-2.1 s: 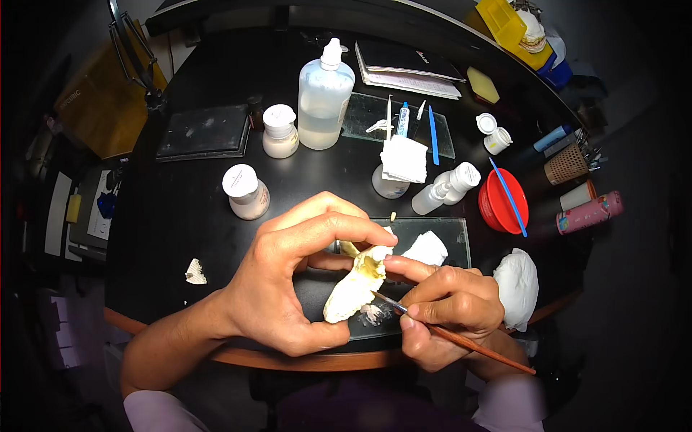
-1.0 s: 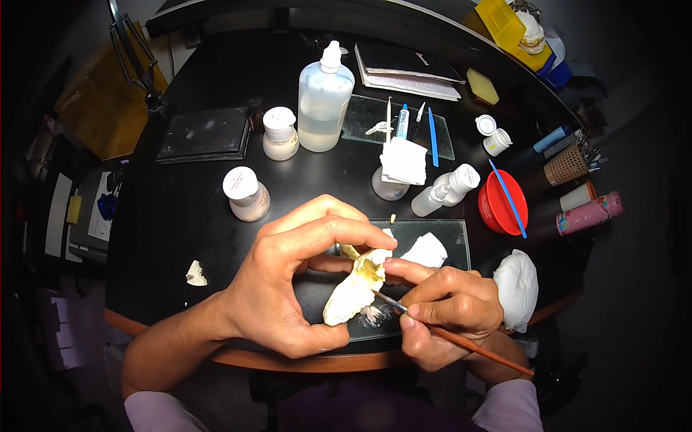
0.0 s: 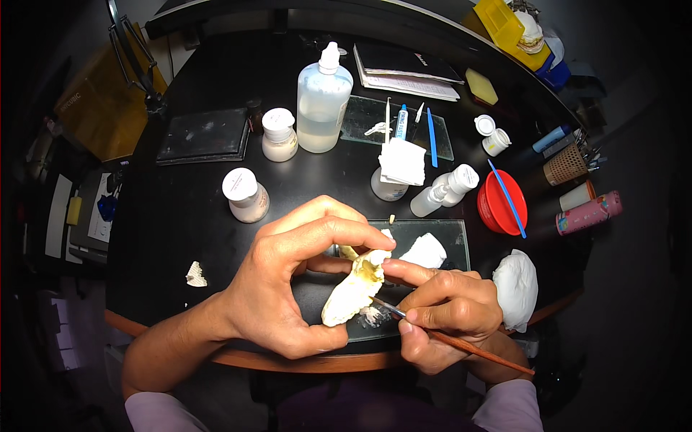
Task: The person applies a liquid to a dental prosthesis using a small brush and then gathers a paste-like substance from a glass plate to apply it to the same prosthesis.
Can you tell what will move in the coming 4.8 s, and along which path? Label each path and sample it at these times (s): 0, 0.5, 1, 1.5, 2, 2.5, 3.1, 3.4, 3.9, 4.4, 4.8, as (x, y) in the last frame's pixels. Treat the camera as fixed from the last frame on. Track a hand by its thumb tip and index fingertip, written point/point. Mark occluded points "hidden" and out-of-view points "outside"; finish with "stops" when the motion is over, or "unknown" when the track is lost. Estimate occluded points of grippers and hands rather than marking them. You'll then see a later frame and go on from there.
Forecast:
small brush with wooden handle: (452, 340) (457, 333) (454, 332) (453, 332) (454, 333) (453, 333) (468, 318) (458, 326) (456, 331) stops
right hand: (398, 318)/(410, 317) (406, 310)/(417, 305) (399, 311)/(410, 312) (397, 312)/(410, 314) (401, 311)/(408, 311) (400, 313)/(411, 313) (420, 299)/(426, 298) (405, 307)/(416, 304) (403, 309)/(413, 311) stops

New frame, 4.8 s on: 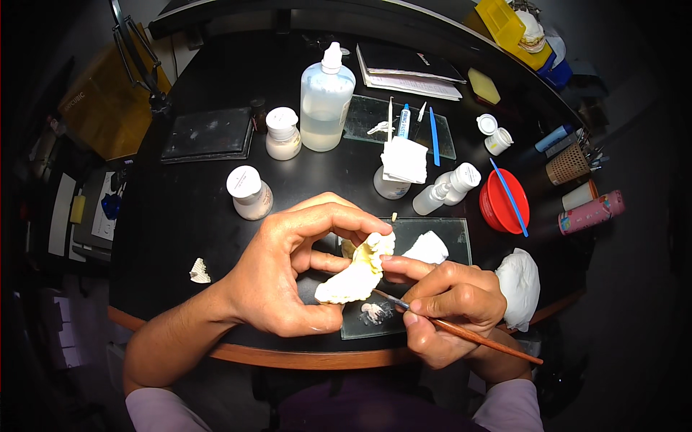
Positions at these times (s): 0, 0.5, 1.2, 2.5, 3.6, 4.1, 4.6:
small brush with wooden handle: (457, 329) (458, 331) (456, 331) (471, 323) (463, 332) (457, 334) (456, 333)
left hand: (333, 303)/(381, 234) (333, 305)/(382, 233) (331, 303)/(380, 232) (340, 308)/(381, 233) (335, 291)/(370, 206) (333, 299)/(380, 218) unknown
right hand: (402, 310)/(414, 311) (402, 310)/(414, 312) (400, 310)/(411, 311) (431, 308)/(439, 305) (419, 309)/(427, 308) (405, 310)/(420, 310) (402, 309)/(419, 311)

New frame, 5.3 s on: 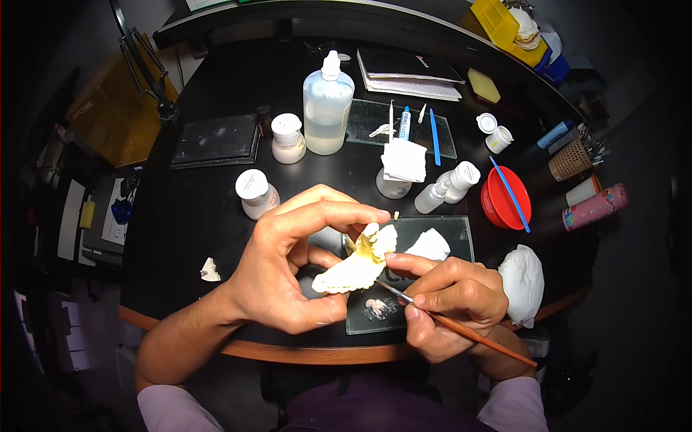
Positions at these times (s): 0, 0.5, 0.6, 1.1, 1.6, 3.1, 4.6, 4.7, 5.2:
small brush with wooden handle: (455, 326) (462, 323) (462, 324) (458, 326) (448, 325) (437, 298) (443, 285) (469, 271) (451, 306)
right hand: (405, 302)/(418, 303) (416, 303)/(427, 302) (419, 302)/(428, 300) (412, 300)/(418, 299) (398, 298)/(406, 297) (349, 303)/(382, 272) (408, 264)/(411, 247) (438, 268)/(429, 240) (413, 287)/(416, 277)

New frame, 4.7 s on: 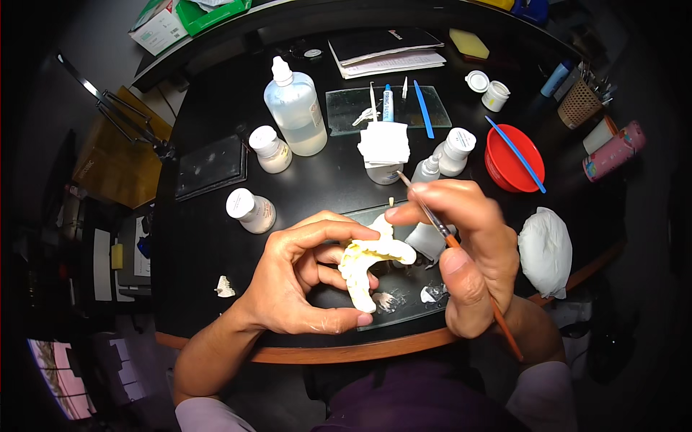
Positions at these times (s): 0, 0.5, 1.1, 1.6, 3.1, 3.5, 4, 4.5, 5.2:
pale yellow dental arch model: (363, 260) (359, 261) (360, 262) (361, 264) hidden (362, 262) (354, 245) (362, 250) (357, 252)
small brush with wooden handle: (460, 259) (448, 299) (445, 303) (448, 307) (448, 310) (480, 312) (584, 171) (598, 230) (525, 317)
right hand: (422, 260)/(408, 230) (406, 281)/(402, 272) (405, 287)/(396, 280) (407, 288)/(396, 282) (406, 289)/(400, 285) (440, 292)/(439, 285) (555, 157)/(553, 152) (574, 214)/(576, 208) (493, 311)/(494, 286)

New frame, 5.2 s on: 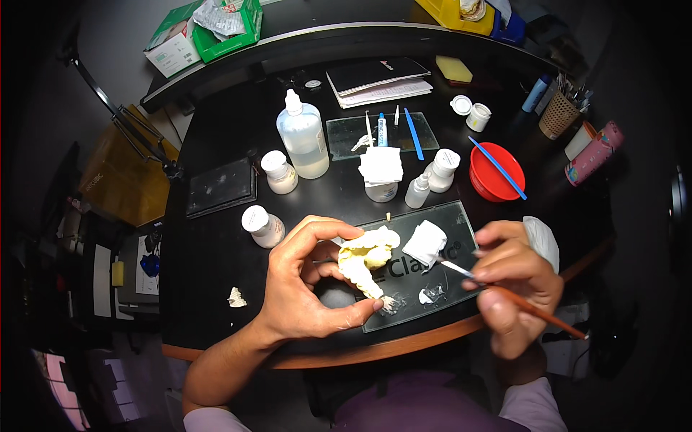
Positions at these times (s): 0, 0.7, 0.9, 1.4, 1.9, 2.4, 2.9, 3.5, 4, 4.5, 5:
pale yellow dental arch model: (362, 256) (366, 259) (365, 259) (365, 260) (366, 264) (362, 267) (361, 267) (362, 268) (365, 273) stops
small brush with wooden handle: (512, 298) (437, 302) (435, 302) (436, 302) (449, 304) (432, 312) (428, 312) (429, 313) (434, 319) (423, 324) (421, 322)
left hand: (379, 301)/(362, 234) (380, 301)/(368, 239) (380, 302)/(367, 240) (381, 302)/(366, 240) (376, 311)/(374, 241) (360, 318)/(377, 248) (360, 316)/(376, 249) (360, 319)/(375, 250) (363, 325)/(376, 253) stops
right hand: (484, 296)/(482, 274) (400, 289)/(401, 285) (397, 289)/(397, 284) (395, 290)/(395, 282) (407, 291)/(411, 285) (399, 291)/(398, 287) (392, 291)/(393, 286) (391, 291)/(394, 288) (400, 304)/(404, 298) (394, 312)/(395, 308) (389, 309)/(390, 302)

